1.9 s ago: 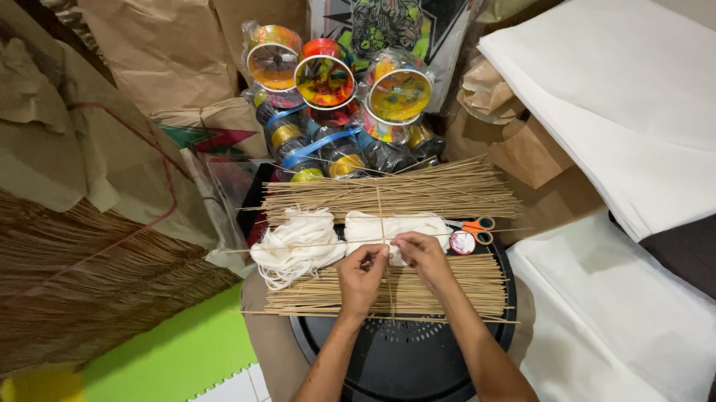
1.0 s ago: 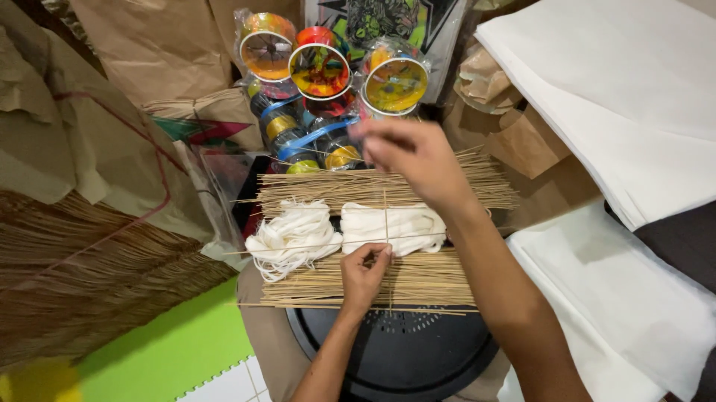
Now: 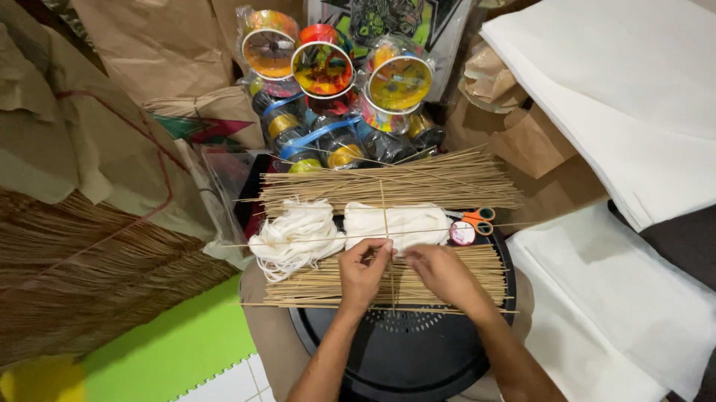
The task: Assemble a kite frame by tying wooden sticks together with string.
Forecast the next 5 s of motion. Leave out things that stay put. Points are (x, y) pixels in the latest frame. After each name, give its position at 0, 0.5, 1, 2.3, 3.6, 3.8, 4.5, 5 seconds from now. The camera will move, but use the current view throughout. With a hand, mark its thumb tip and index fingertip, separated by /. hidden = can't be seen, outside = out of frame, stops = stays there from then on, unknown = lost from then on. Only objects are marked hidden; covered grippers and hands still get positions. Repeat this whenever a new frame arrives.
thin white string: (397, 248) (387, 248) (386, 222) (389, 243) (397, 188) (375, 174) (410, 257) (395, 250)
left hand: (388, 245)/(390, 243) (381, 244)/(385, 243) (392, 246)/(396, 246) (390, 247)/(394, 246) (391, 251)/(396, 255) stops
right hand: (413, 265)/(404, 258) (393, 273)/(387, 251) (380, 206)/(379, 203) (378, 244)/(366, 239) (423, 130)/(399, 109) (363, 77)/(351, 45) (431, 266)/(424, 259) (400, 252)/(400, 220)

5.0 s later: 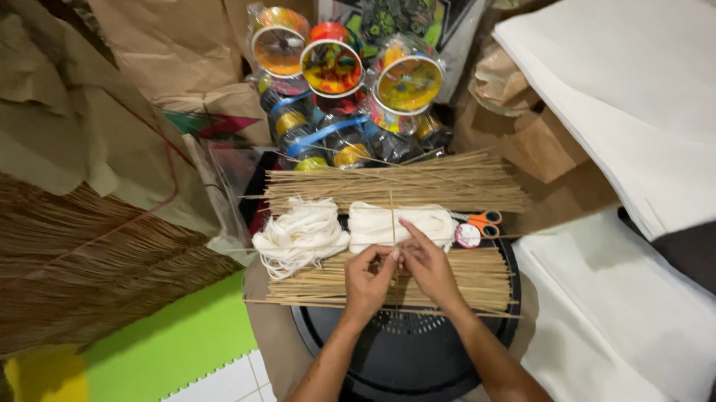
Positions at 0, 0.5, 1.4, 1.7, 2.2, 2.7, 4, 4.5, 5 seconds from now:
thin white string: (399, 250) (397, 247) (399, 229) (390, 189) (392, 204) (406, 274) (407, 245) (386, 210) (406, 265)
left hand: (395, 252)/(398, 254) (394, 255)/(397, 256) (400, 254)/(403, 256) (399, 255)/(403, 258) (401, 259)/(404, 261) (396, 258)/(401, 260) (400, 258)/(403, 261) (405, 264)/(407, 264) (396, 257)/(398, 260)
right hand: (404, 253)/(405, 220) (398, 234)/(393, 231) (401, 204)/(397, 207) (400, 127)/(386, 123) (384, 155)/(387, 128) (412, 289)/(414, 294) (425, 250)/(412, 239) (369, 159)/(365, 148) (417, 273)/(421, 287)

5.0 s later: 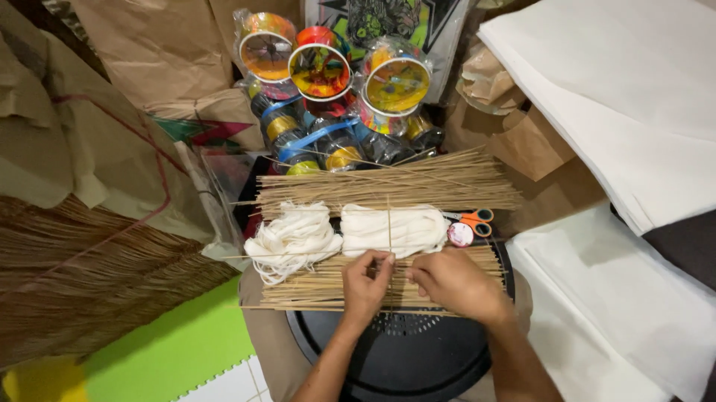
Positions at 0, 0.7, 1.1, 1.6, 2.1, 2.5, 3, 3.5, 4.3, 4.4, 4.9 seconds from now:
thin white string: (401, 265) (386, 248) (390, 259) (380, 201) (387, 212) (409, 272) (391, 251) (398, 269) (394, 212) (401, 217) (401, 254)
right hand: (411, 271)/(416, 285) (377, 244)/(374, 242) (399, 267)/(392, 266) (374, 157)/(363, 146) (383, 172)/(383, 163) (430, 283)/(419, 281) (385, 250)/(376, 230) (412, 282)/(400, 283) (390, 171)/(389, 158) (401, 187)/(395, 175) (406, 256)/(398, 238)

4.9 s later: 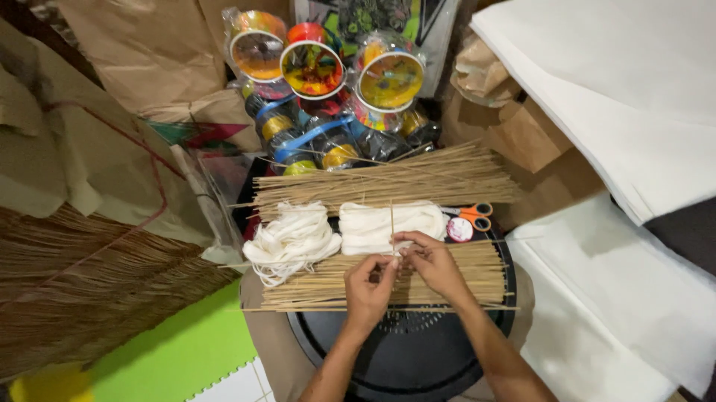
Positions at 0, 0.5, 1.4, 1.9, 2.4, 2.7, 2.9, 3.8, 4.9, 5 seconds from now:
thin white string: (397, 251) (392, 255) (375, 186) (404, 254) (408, 274) (409, 265) (378, 202) (413, 272) (403, 266) (401, 271)
right hand: (402, 254)/(393, 236) (395, 261)/(393, 266) (355, 107)/(349, 78) (417, 259)/(416, 257) (422, 295)/(411, 285) (416, 275)/(410, 274) (359, 162)/(351, 136) (430, 288)/(431, 291) (412, 277)/(401, 277) (416, 283)/(405, 285)

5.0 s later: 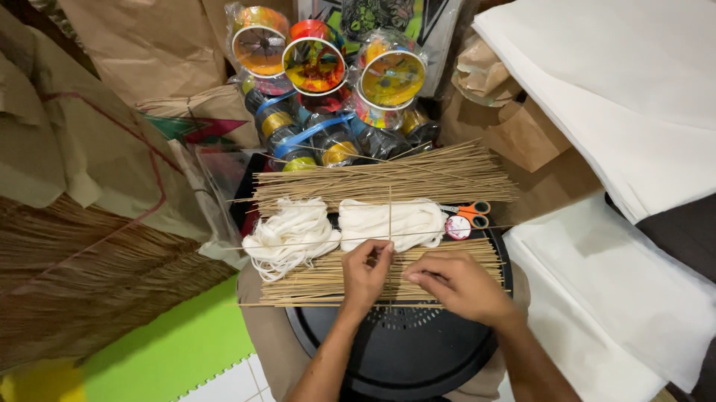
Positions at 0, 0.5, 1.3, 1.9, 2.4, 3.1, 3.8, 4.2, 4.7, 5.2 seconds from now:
thin white string: (398, 261) (391, 159) (404, 259) (391, 244) (397, 279) (377, 196) (397, 244) (388, 238) (400, 257) (382, 192)
left hand: (390, 245)/(394, 248) (397, 250)/(400, 256) (394, 250)/(398, 253) (386, 245)/(392, 248) (386, 243)/(389, 248) (397, 251)/(400, 254) (391, 249)/(394, 251) (386, 244)/(391, 245) (391, 245)/(396, 248) (401, 255)/(403, 256)
right hand: (412, 273)/(402, 275) (395, 54)/(381, 48) (417, 281)/(410, 276) (395, 246)/(388, 244) (413, 310)/(406, 317) (350, 146)/(351, 130) (401, 257)/(401, 252) (382, 236)/(372, 223) (411, 270)/(399, 271) (373, 140)/(366, 101)

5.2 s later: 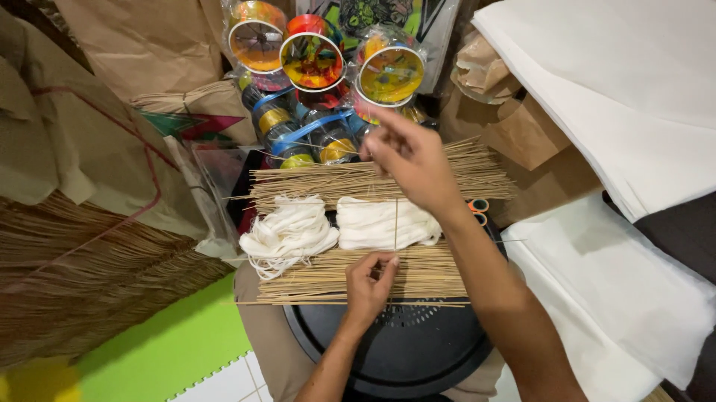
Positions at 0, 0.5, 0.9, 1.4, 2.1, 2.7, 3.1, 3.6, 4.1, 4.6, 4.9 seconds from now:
wooden stick kite frame: (395, 251) (397, 254) (394, 251) (390, 245) (385, 241) (393, 245) (389, 238) stops
thin white string: (377, 199) (388, 193) (404, 269) (390, 246) (388, 258) (380, 197) (404, 208) (390, 241) (389, 228) (382, 208) (398, 248)
left hand: (396, 260)/(399, 260) (398, 262)/(400, 263) (395, 259)/(398, 261) (390, 252)/(394, 253) (386, 249)/(389, 250) (394, 251)/(398, 255) (391, 245)/(395, 247) stops
right hand: (368, 146)/(361, 106) (382, 133)/(379, 124) (419, 278)/(409, 292) (385, 245)/(379, 238) (397, 270)/(386, 268) (366, 155)/(374, 159) (414, 184)/(413, 172) (391, 255)/(392, 222) (390, 222)/(387, 221) (376, 182)/(380, 171) (415, 262)/(406, 250)

